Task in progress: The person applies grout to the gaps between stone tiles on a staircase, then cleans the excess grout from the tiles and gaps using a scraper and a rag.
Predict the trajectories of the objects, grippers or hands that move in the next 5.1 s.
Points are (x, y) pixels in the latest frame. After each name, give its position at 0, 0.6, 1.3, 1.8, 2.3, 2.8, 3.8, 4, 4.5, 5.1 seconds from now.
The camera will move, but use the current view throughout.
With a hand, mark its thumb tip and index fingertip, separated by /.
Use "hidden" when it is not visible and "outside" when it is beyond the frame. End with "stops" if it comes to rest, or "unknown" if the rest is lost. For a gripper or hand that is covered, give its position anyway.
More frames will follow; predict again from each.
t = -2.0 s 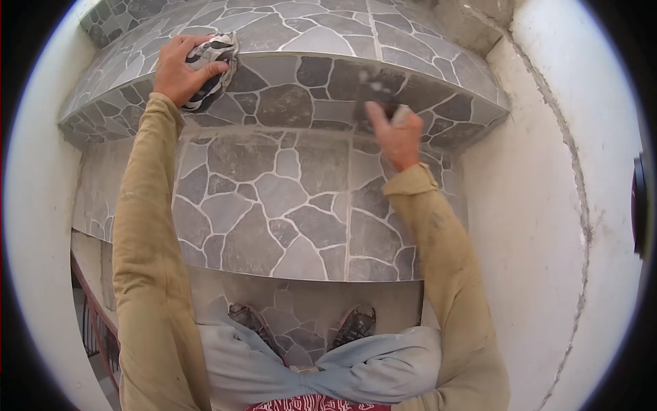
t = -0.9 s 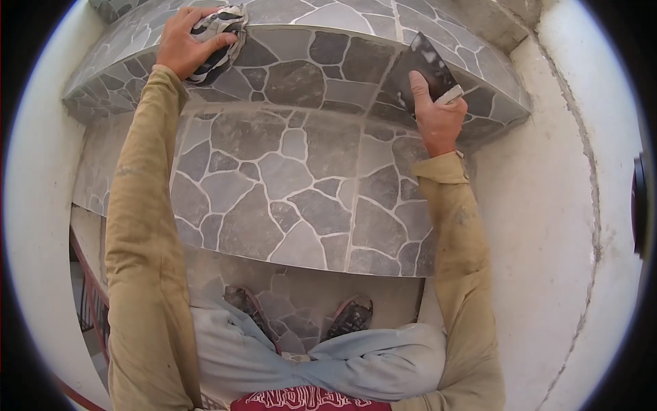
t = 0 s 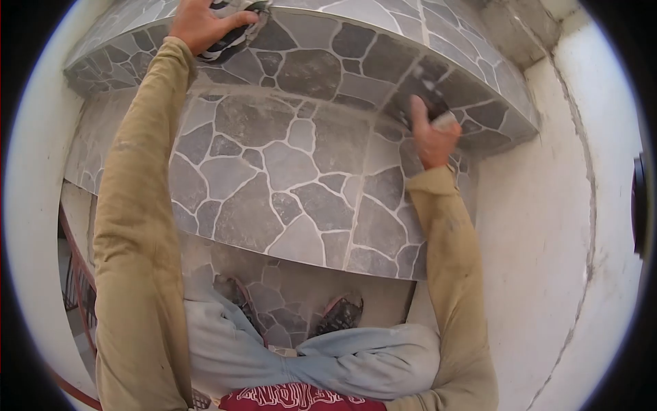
black and white striped rag: (236, 27) (233, 34) (236, 30) (235, 24) (235, 21) outside outside hidden (253, 56) (264, 61)
dark flat scraper with pale grip: (429, 92) (374, 94) (420, 111) (392, 95) (404, 102) outside (363, 91) (342, 83) (367, 86) (352, 76)
right hand: (408, 94)/(413, 92) (365, 103)/(376, 104) (398, 116)/(407, 115) (386, 109)/(396, 108) (384, 110)/(392, 114) outside (345, 105)/(376, 96) (339, 96)/(373, 92) (340, 97)/(379, 94) (334, 89)/(374, 88)

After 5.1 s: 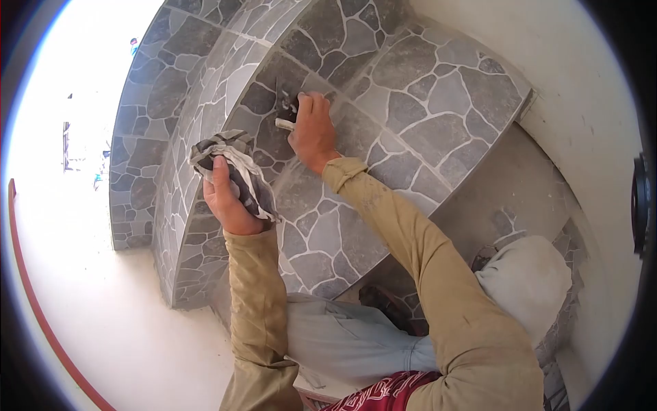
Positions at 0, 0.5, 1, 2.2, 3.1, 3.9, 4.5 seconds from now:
black and white striped rag: (234, 173) (242, 170) (242, 170) (245, 166) (245, 167) (247, 163) (228, 172)
dark flat scraper with pale grip: (288, 107) (291, 111) (299, 103) (291, 103) (349, 61) (330, 81) (320, 117)
left hand: (217, 161)/(229, 145) (221, 156)/(234, 142) (221, 158)/(234, 142) (228, 154)/(238, 141) (225, 153)/(232, 143) (225, 150)/(231, 139) (203, 158)/(212, 144)
right hand: (297, 124)/(303, 93) (300, 121)/(306, 93) (302, 120)/(308, 90) (298, 116)/(303, 101) (348, 70)/(356, 61) (334, 84)/(342, 73) (309, 128)/(318, 110)

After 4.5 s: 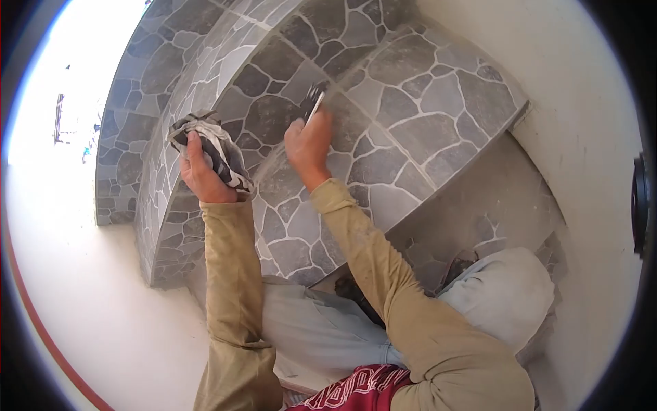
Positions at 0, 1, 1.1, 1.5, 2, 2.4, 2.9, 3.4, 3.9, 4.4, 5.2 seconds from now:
black and white striped rag: (214, 151) (235, 143) (239, 146) (238, 145) (256, 76) (320, 84) (298, 73) (262, 54) outside (253, 155) (228, 105)
dark flat scraper with pale grip: (311, 105) (319, 91) (320, 91) (316, 93) (295, 117) (271, 144) (244, 177) (252, 163) hidden hidden (220, 219)
left hand: (190, 135)/(201, 123) (220, 128)/(227, 119) (221, 127)/(229, 120) (221, 127)/(229, 119) (258, 81)/(255, 61) (322, 95)/(341, 83) (300, 86)/(323, 70) (268, 74)/(288, 44) (369, 8)/outside (266, 164)/(282, 152) (238, 118)/(268, 97)
right hand: (299, 114)/(310, 97) (304, 96)/(321, 90) (303, 98)/(318, 87) (302, 96)/(318, 91) (283, 123)/(292, 117) (243, 186)/(248, 181) (238, 185)/(240, 179) (247, 170)/(253, 170) (246, 204)/(250, 194) (233, 225)/(232, 212) (227, 224)/(230, 216)

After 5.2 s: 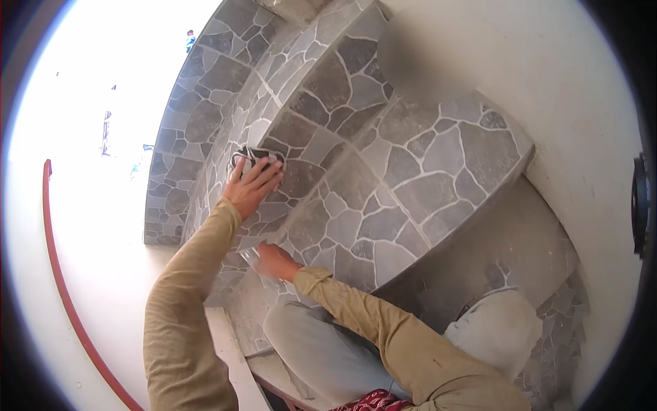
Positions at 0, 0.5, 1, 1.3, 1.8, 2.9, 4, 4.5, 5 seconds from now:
black and white striped rag: (256, 170) (234, 194) (215, 219) (273, 155) hidden (217, 184) stops
dark flat scraper with pale grip: (251, 258) (256, 270) (261, 282) (248, 275) hidden (327, 128) (287, 160) (286, 162) (305, 144)
left hand: (265, 179)/(288, 163) (358, 64)/(372, 41) (216, 234)/(234, 224) (275, 170)/(301, 158) (385, 94)/(404, 85) (215, 179)/(210, 163) stops
right hand: (256, 263)/(260, 256) (263, 264)/(261, 254) (264, 287)/(266, 280) (258, 284)/(255, 276) (254, 257)/(248, 244) (327, 130)/(336, 122) (292, 163)/(299, 150) (286, 167)/(286, 152) (300, 163)/(301, 141)

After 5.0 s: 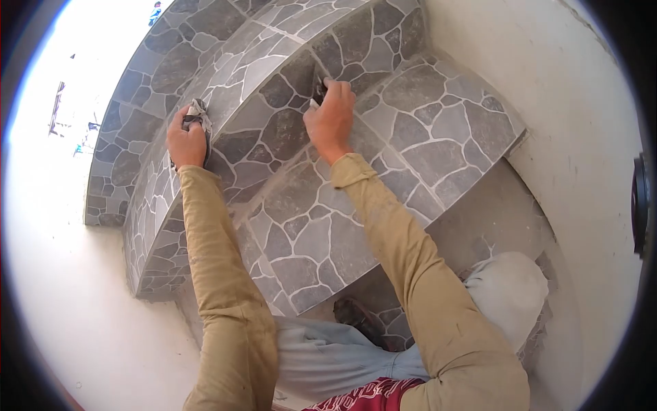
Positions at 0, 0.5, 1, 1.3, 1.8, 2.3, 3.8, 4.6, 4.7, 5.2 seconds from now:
dark flat scraper with pale grip: (317, 90) (316, 93) (312, 98) (306, 92) (293, 90) (286, 84) (320, 105) (306, 104) (304, 103) (313, 109)
right hand: (305, 112)/(315, 86) (307, 112)/(318, 89) (308, 109)/(321, 85) (292, 105)/(308, 83) (289, 97)/(305, 66) (285, 97)/(298, 68) (310, 117)/(327, 99) (301, 104)/(314, 97) (303, 104)/(315, 97) (310, 106)/(312, 92)

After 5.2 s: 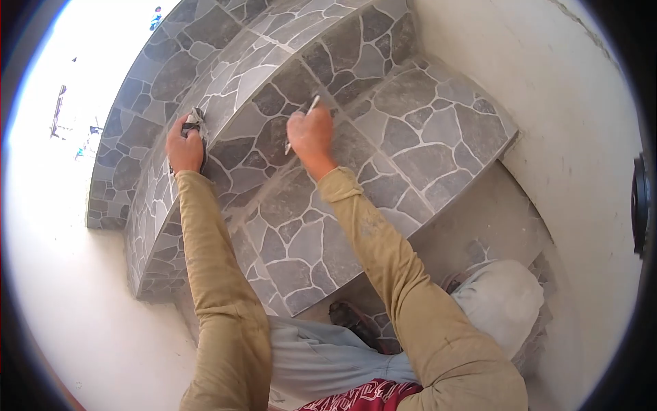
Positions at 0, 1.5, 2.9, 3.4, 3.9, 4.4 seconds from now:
dark flat scraper with pale grip: (304, 116) (322, 129) (321, 140) (324, 141) (320, 138) (323, 130)
right hand: (301, 114)/(303, 100) (319, 130)/(321, 133) (322, 130)/(322, 133) (325, 131)/(327, 134) (323, 128)/(324, 134) (314, 125)/(316, 131)

